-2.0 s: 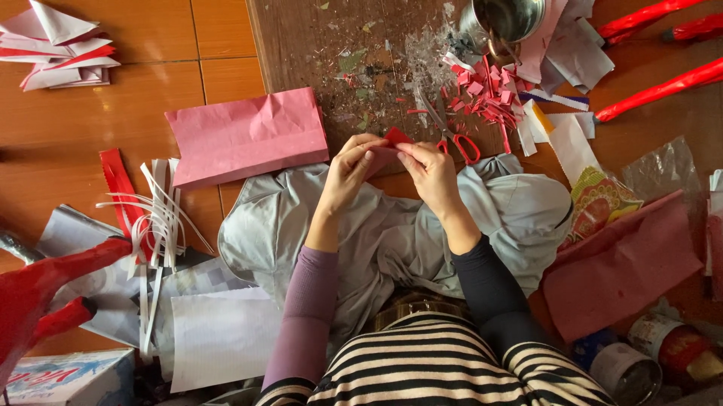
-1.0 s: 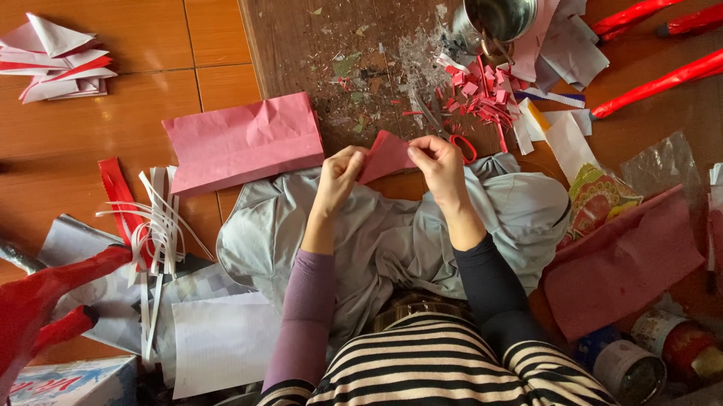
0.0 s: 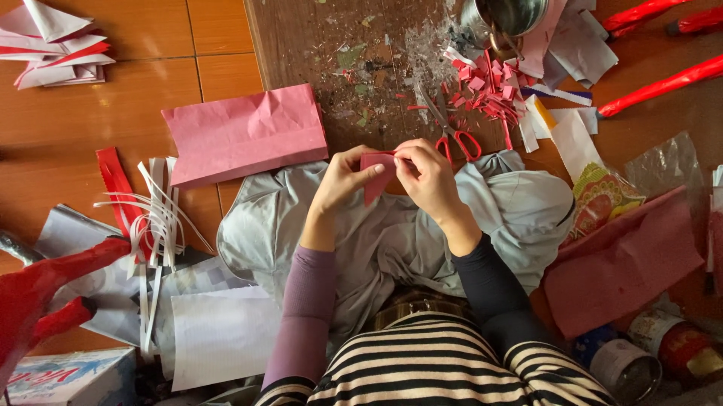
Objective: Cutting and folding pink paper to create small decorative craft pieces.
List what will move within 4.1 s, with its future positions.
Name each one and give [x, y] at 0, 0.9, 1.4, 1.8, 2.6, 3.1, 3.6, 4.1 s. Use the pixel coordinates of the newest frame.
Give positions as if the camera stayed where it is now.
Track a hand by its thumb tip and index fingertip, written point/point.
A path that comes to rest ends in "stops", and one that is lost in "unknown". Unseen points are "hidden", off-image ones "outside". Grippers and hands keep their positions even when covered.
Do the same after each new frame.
small folded pink paper: [377, 173] [379, 166] [378, 164] [380, 167] [386, 150] [381, 155] [383, 166] [375, 154]
left hand: [383, 169]/[384, 157] [369, 157]/[378, 162] [372, 160]/[380, 154] [375, 164]/[379, 157] [375, 161]/[373, 162] [377, 161]/[369, 136] [377, 168]/[386, 157] [367, 155]/[374, 157]
right hand: [397, 159]/[399, 156] [397, 170]/[397, 149] [401, 160]/[400, 146] [392, 161]/[391, 150] [400, 143]/[402, 139] [394, 150]/[396, 147] [386, 159]/[387, 155] [399, 154]/[397, 143]

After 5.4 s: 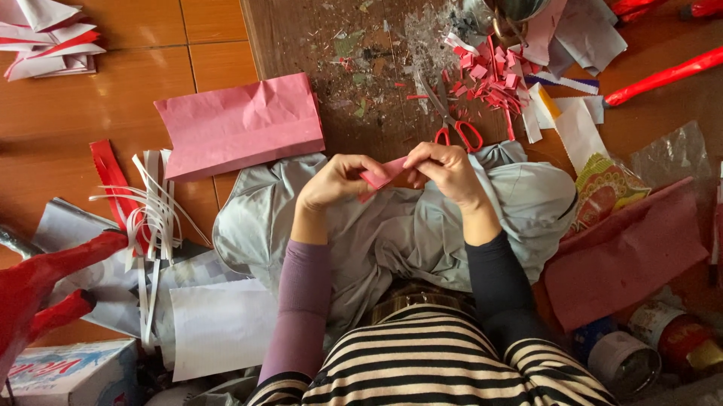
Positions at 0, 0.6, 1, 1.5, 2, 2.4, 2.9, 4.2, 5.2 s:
small folded pink paper: [385, 175] [367, 144] [356, 140] [359, 143] [369, 152] [369, 154] [367, 148] [360, 149] [349, 147]
red-handled scissors: [446, 118] [441, 120] [444, 118] [392, 174] [381, 173] [379, 177] [382, 172] [397, 126] [397, 126]
left hand: [375, 184]/[382, 178] [367, 147]/[372, 149] [357, 139]/[360, 140] [359, 143]/[355, 137] [370, 151]/[365, 146] [370, 151]/[368, 149] [367, 148]/[362, 150] [358, 146]/[361, 145] [335, 134]/[344, 130]
right hand: [416, 162]/[409, 166] [443, 141]/[448, 118] [451, 150]/[454, 111] [385, 181]/[382, 180] [373, 186]/[378, 173] [370, 185]/[375, 184] [375, 187]/[378, 175] [366, 153]/[362, 153] [381, 152]/[372, 151]

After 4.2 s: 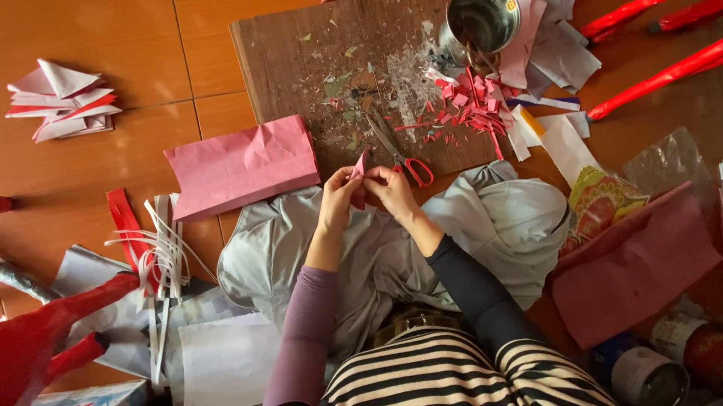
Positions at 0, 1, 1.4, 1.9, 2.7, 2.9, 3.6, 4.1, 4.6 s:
small folded pink paper: [359, 176] [349, 175] [353, 140] outside hidden hidden hidden hidden hidden
red-handled scissors: [400, 156] [400, 156] [400, 156] [400, 156] [466, 124] [470, 143] stops
large pink paper sheet: [243, 168] [243, 168] [243, 168] [243, 168] [253, 154] [253, 154] [366, 100] [346, 140] [371, 164]
left hand: [357, 173]/[360, 172] [335, 164]/[344, 160] [338, 162]/[328, 148] [329, 154]/[325, 141] [303, 176]/[283, 155] [295, 173]/[286, 157] [333, 160]/[315, 142] [310, 162]/[317, 146] [340, 173]/[348, 162]
right hand: [365, 179]/[362, 180] [380, 177]/[372, 177] [363, 152]/[359, 156] [351, 26]/[351, 29] [439, 140]/[436, 118] [404, 173]/[403, 157] [413, 152]/[406, 137] [438, 161]/[454, 128] [422, 174]/[440, 119]

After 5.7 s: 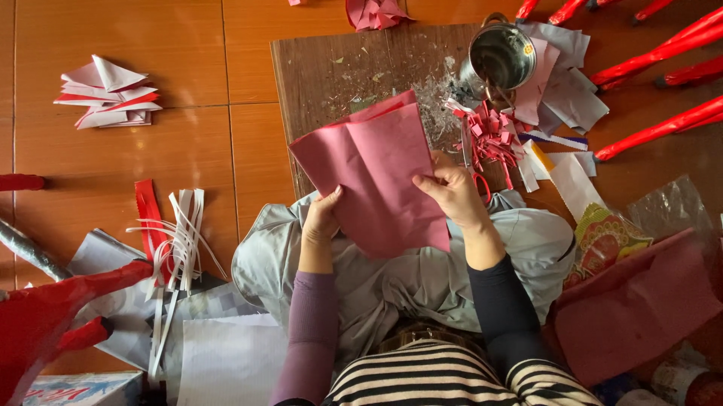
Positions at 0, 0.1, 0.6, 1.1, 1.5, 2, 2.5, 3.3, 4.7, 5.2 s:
large pink paper sheet: [375, 176] [376, 171] [357, 146] [352, 150] [351, 154] [350, 153] [393, 157] [365, 158] [377, 148] [374, 149]
left hand: [338, 188]/[347, 179] [338, 181]/[340, 166] [377, 182]/[379, 171] [355, 179]/[370, 180] [353, 180]/[367, 182] [352, 178]/[365, 175] [299, 174]/[303, 165] [297, 193]/[301, 194] [303, 186]/[315, 172] [313, 174]/[310, 182]
right hand: [414, 181]/[414, 181] [416, 173]/[419, 177] [379, 188]/[379, 182] [366, 193]/[371, 172] [368, 192]/[369, 187] [365, 196]/[366, 190] [491, 127]/[492, 123] [398, 206]/[389, 188] [423, 177]/[419, 176] [420, 170]/[433, 150]

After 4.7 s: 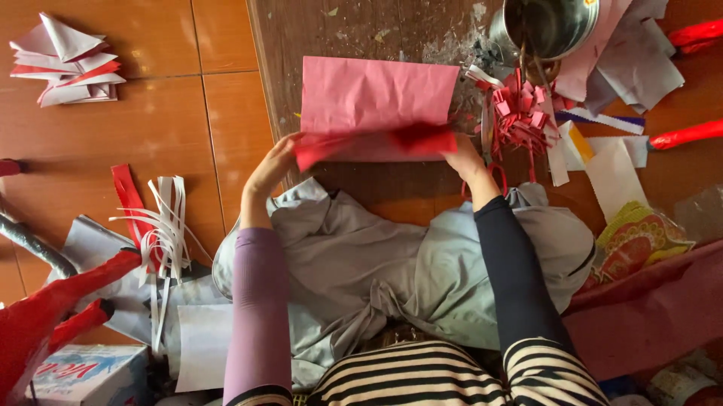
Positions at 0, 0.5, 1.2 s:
large pink paper sheet: [377, 113] [373, 116] [365, 127]
left hand: [294, 152]/[308, 135] [307, 137]/[304, 145] [302, 143]/[298, 150]
right hand: [433, 144]/[428, 142] [428, 139]/[446, 116] [429, 131]/[425, 113]

